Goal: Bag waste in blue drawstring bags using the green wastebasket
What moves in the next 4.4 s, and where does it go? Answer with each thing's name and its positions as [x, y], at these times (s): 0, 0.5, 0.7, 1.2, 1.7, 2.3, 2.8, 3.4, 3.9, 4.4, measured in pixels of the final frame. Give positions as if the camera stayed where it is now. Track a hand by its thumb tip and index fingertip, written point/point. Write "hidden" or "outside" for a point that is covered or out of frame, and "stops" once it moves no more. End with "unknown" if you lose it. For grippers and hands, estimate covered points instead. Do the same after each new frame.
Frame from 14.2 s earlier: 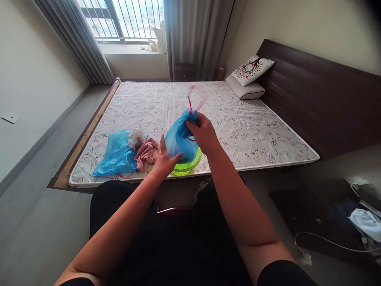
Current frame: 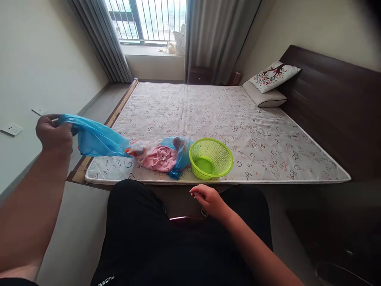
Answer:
empty blue drawstring bag: [97, 138] [141, 159] [164, 198] [181, 199] [202, 200] [196, 203] stops
left hand: [76, 126]/[65, 116] [176, 158]/[181, 148] [181, 175]/[186, 159] [174, 183]/[168, 171] [194, 243]/[197, 240] [185, 187]/[181, 178] [178, 181]/[175, 181] [169, 174]/[166, 175] [180, 183]/[178, 184] [183, 184]/[183, 190]
right hand: [195, 194]/[190, 194] [172, 187]/[175, 162] [184, 178]/[181, 167] [190, 181]/[187, 175] [204, 174]/[201, 173] [202, 178]/[195, 175] [204, 179]/[201, 178] [208, 179]/[204, 177] [208, 180]/[204, 179] [207, 180]/[205, 181]

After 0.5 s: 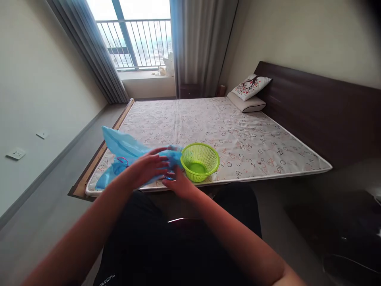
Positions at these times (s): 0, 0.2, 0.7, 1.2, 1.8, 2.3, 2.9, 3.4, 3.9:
empty blue drawstring bag: [132, 154] [149, 180] [168, 189] [180, 183] [181, 191] [180, 191] [180, 191] [182, 193] [183, 194]
left hand: [161, 155]/[167, 149] [165, 167]/[171, 157] [165, 181]/[161, 173] [178, 220]/[183, 221] [176, 184]/[173, 179] [169, 179]/[167, 181] [161, 175]/[160, 177] [172, 183]/[172, 186] [175, 184]/[176, 190]
right hand: [161, 182]/[164, 163] [171, 173]/[170, 166] [177, 176]/[176, 173] [190, 171]/[188, 171] [187, 174]/[182, 173] [190, 174]/[188, 175] [194, 175]/[191, 174] [194, 176]/[192, 176] [194, 176]/[192, 177]

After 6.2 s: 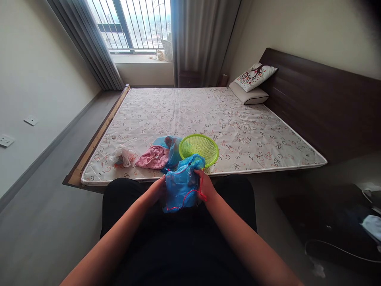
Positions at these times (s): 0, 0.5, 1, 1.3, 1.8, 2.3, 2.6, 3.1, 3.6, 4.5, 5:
empty blue drawstring bag: [182, 184] [176, 183] [169, 180] [173, 183] [174, 180] [178, 180] [179, 182] [178, 188] [181, 193] [180, 186] [182, 186]
left hand: [169, 174]/[175, 180] [160, 170]/[156, 166] unknown

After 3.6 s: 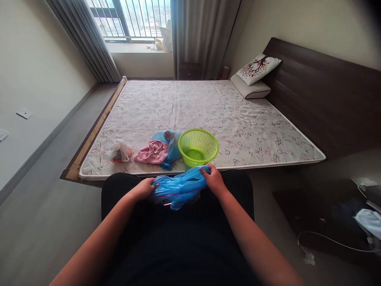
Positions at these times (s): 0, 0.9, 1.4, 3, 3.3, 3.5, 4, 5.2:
empty blue drawstring bag: [179, 188] [179, 181] [180, 181] [193, 156] [196, 151] [199, 144] [199, 148] [195, 154]
left hand: [160, 185]/[159, 184] [159, 172]/[159, 175] [167, 181]/[164, 178] unknown
right hand: [200, 169]/[202, 170] [199, 175]/[195, 170] [201, 166]/[199, 166] [195, 155]/[196, 153] [208, 146]/[203, 142] [218, 142]/[216, 138] [217, 148]/[221, 149] [217, 151]/[219, 151]

